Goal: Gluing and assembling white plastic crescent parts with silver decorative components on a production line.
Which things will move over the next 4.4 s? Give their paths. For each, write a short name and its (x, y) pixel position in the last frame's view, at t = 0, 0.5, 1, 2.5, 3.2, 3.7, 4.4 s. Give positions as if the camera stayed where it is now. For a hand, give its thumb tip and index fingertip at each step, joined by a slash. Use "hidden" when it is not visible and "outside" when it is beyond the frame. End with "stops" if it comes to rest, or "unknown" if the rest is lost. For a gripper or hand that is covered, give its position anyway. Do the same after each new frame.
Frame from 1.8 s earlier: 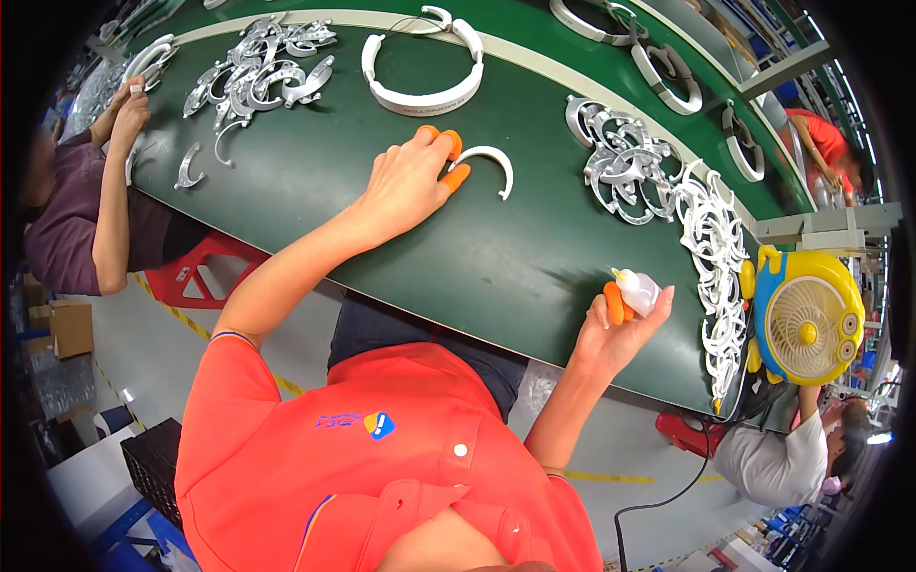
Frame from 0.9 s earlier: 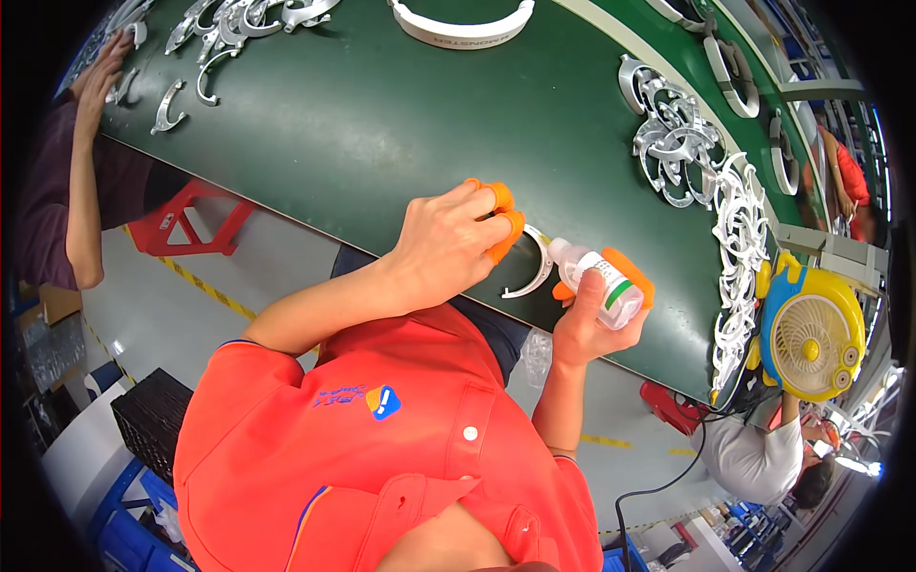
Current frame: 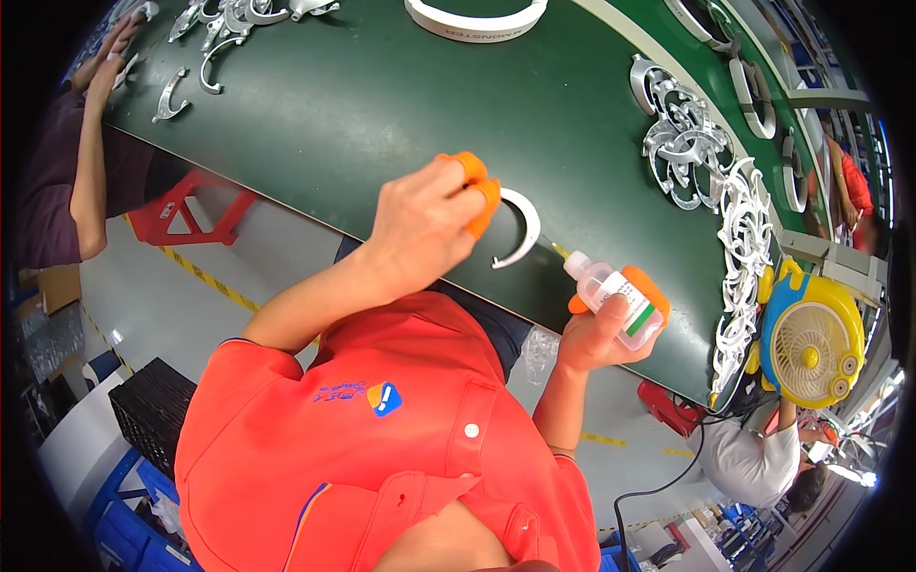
white plastic crescent: (531, 219) (524, 211) (524, 211) (328, 46) stops
white plastic crescent: hidden hidden hidden hidden (591, 241) (574, 241) (565, 262)
clear glue bottle with yellow nozzle: (614, 299) (585, 302) (588, 301) (697, 340) (690, 320) (665, 304) (616, 292)
left hand: (488, 199)/(484, 199) (480, 191)/(471, 190) (471, 198)/(472, 193) (718, 180)/(724, 178) (571, 240)/(599, 246) (534, 224)/(540, 211) (522, 236)/(515, 241)
right hand: (618, 291)/(632, 275) (562, 294)/(603, 284) (567, 293)/(606, 283) (711, 349)/(699, 318) (710, 327)/(691, 297) (686, 306)/(669, 283) (616, 281)/(633, 270)

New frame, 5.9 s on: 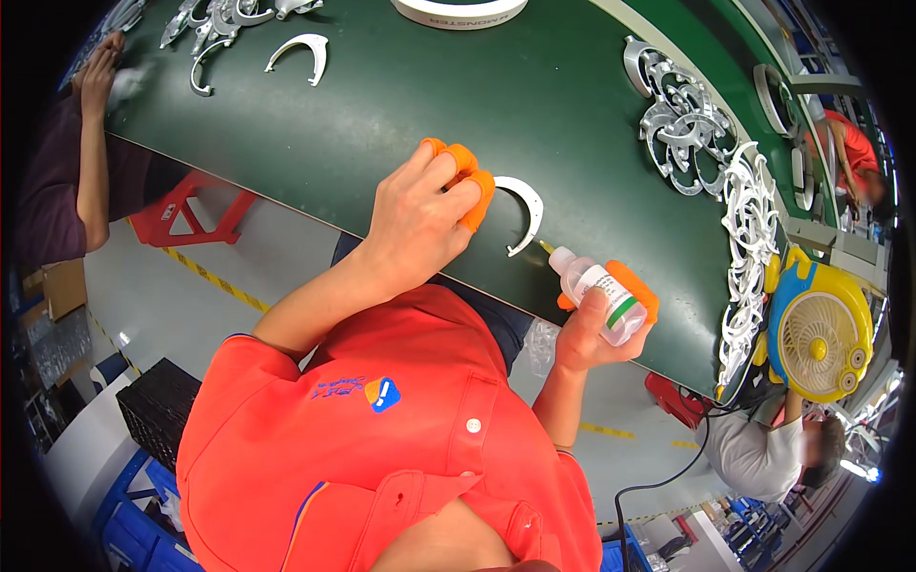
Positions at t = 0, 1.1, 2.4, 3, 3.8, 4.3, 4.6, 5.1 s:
clear glue bottle with yellow nozzle: (600, 296) (720, 270) (726, 277) stops
white headphone headband: (461, 16) (461, 16) (462, 236) (443, 223) (444, 221) (459, 229) stops
silver decorative crescent: hidden hidden hidden hidden hidden (617, 98) (605, 96) (550, 76)
right hand: (580, 286)/(624, 276) (702, 270)/(729, 264) (558, 141)/(542, 121) (514, 164)/(562, 83) (723, 146)/(726, 134) (655, 110)/(658, 89) (647, 104)/(649, 82) (600, 91)/(579, 55)

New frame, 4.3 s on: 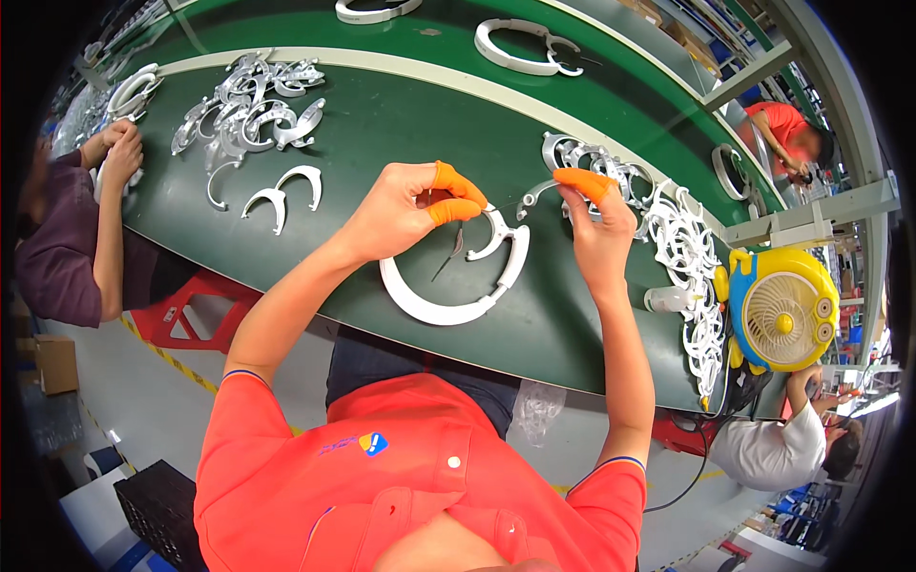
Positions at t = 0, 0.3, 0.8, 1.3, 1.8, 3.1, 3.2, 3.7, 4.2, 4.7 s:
white headphone headband: (438, 315) (436, 315) (438, 313) (438, 312) (435, 328) (433, 337) (433, 336) (429, 339) stops
silver decorative crescent: (538, 190) (529, 191) (485, 188) (482, 158) (447, 155) (483, 174) (483, 173) (472, 171) stops
left hand: (468, 209)/(477, 203) (464, 208)/(470, 200) (469, 200)/(469, 183) (460, 184)/(454, 157) (431, 187)/(421, 170) (470, 192)/(483, 170) (469, 194)/(482, 172) (466, 183)/(474, 167) (464, 187)/(478, 166) (469, 188)/(481, 166)
right hand: (568, 190)/(566, 173) (561, 188)/(558, 171) (522, 190)/(500, 169) (525, 164)/(528, 163) (582, 168)/(581, 167) (508, 200)/(508, 179) (525, 202)/(511, 183) (514, 170)/(504, 161) stops

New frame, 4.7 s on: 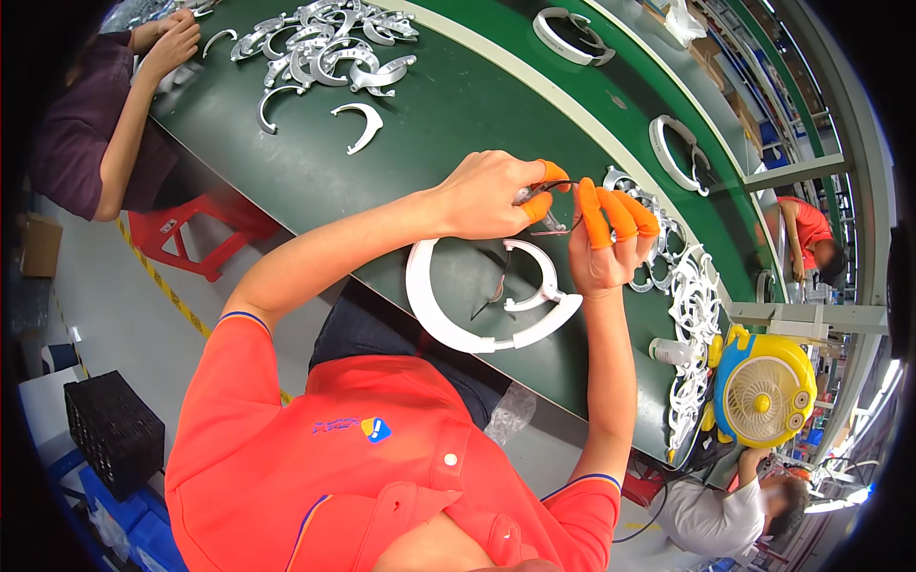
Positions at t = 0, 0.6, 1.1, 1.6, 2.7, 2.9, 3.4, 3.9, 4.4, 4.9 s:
white plastic crescent: (372, 114) (372, 114) (372, 114) (372, 114) (372, 114) (372, 114) (372, 114) (368, 112) (523, 127) (481, 168)
white headphone headband: (444, 329) (443, 329) (439, 329) (432, 332) (431, 334) (429, 338) (429, 334) (402, 304) (404, 312) (408, 326)
silver decorative crescent: (545, 187) (540, 182) (537, 172) (533, 171) (534, 180) (527, 175) (510, 148) (330, 136) (400, 115) (473, 147)
left hand: (540, 196)/(557, 179) (545, 181)/(564, 171) (547, 176)/(562, 160) (560, 172)/(565, 157) (508, 189)/(515, 170) (508, 187)/(520, 177) (486, 169)/(498, 157) (342, 160)/(348, 141) (398, 139)/(411, 129) (443, 189)/(465, 149)
right hand: (583, 195)/(586, 189) (582, 195)/(585, 188) (582, 191)/(593, 186) (579, 196)/(588, 190) (555, 191)/(561, 166) (546, 192)/(553, 168) (530, 171)/(542, 156) (363, 159)/(378, 153) (539, 162)/(543, 168) (507, 195)/(510, 181)

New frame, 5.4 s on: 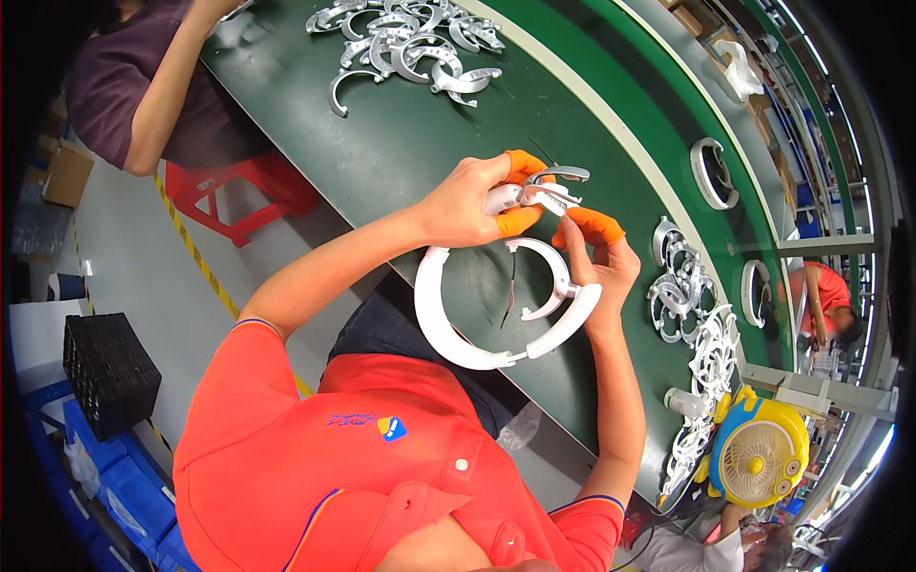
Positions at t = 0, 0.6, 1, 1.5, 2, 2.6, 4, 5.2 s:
white plastic crescent: (538, 194) (536, 189) (546, 194) (550, 212) (564, 216) (641, 66) hidden hidden
clear glue bottle with yellow nozzle: (684, 403) (684, 403) (684, 403) (684, 403) (684, 403) (684, 403) (704, 436) (614, 403)
white headphone headband: (448, 343) (449, 344) (453, 347) (454, 352) (459, 347) (638, 159) (706, 214) (706, 214)
silver decorative crescent: (544, 173) (543, 171) (555, 181) (561, 199) (577, 207) (647, 58) hidden hidden
white plastic crescent: hidden hidden hidden hidden hidden hidden (704, 397) (589, 372)
left hand: (526, 208)/(543, 182) (534, 202)/(545, 187) (539, 206)/(552, 186) (537, 227)/(547, 199) (518, 219)/(538, 198) (633, 85)/(620, 77) (681, 376)/(686, 367) (544, 339)/(550, 336)
right hand: (564, 224)/(573, 214) (561, 222)/(565, 202) (579, 222)/(612, 192) (589, 209)/(594, 190) (559, 223)/(564, 206) (637, 335)/(641, 319) (698, 441)/(701, 428) (606, 392)/(627, 392)

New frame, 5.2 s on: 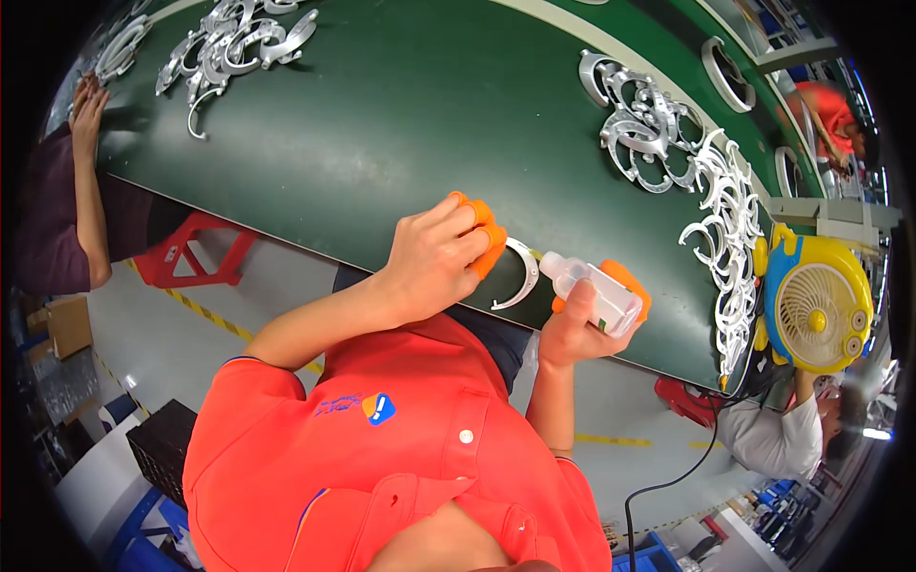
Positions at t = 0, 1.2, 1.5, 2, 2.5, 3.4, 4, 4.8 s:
clear glue bottle with yellow nozzle: (593, 293) (577, 280) (575, 298) (554, 295) (553, 290) (700, 328) (690, 330) (565, 285)
white plastic crescent: (531, 265) (530, 261) (494, 220) (493, 219) (492, 218) (289, 105) stops
white plastic crescent: hidden hidden hidden hidden hidden hidden (591, 249) (529, 265)
left hand: (492, 242)/(492, 237) (491, 243)/(482, 245) (450, 208)/(443, 206) (444, 207)/(440, 206) (445, 206)/(440, 205) (562, 172)/(574, 157) (560, 221)/(559, 212) (482, 249)/(483, 242)
right hand: (582, 280)/(616, 271) (573, 267)/(606, 266) (582, 296)/(611, 286) (536, 293)/(582, 287) (539, 286)/(583, 282) (718, 336)/(698, 304) (709, 335)/(689, 305) (554, 278)/(589, 272)

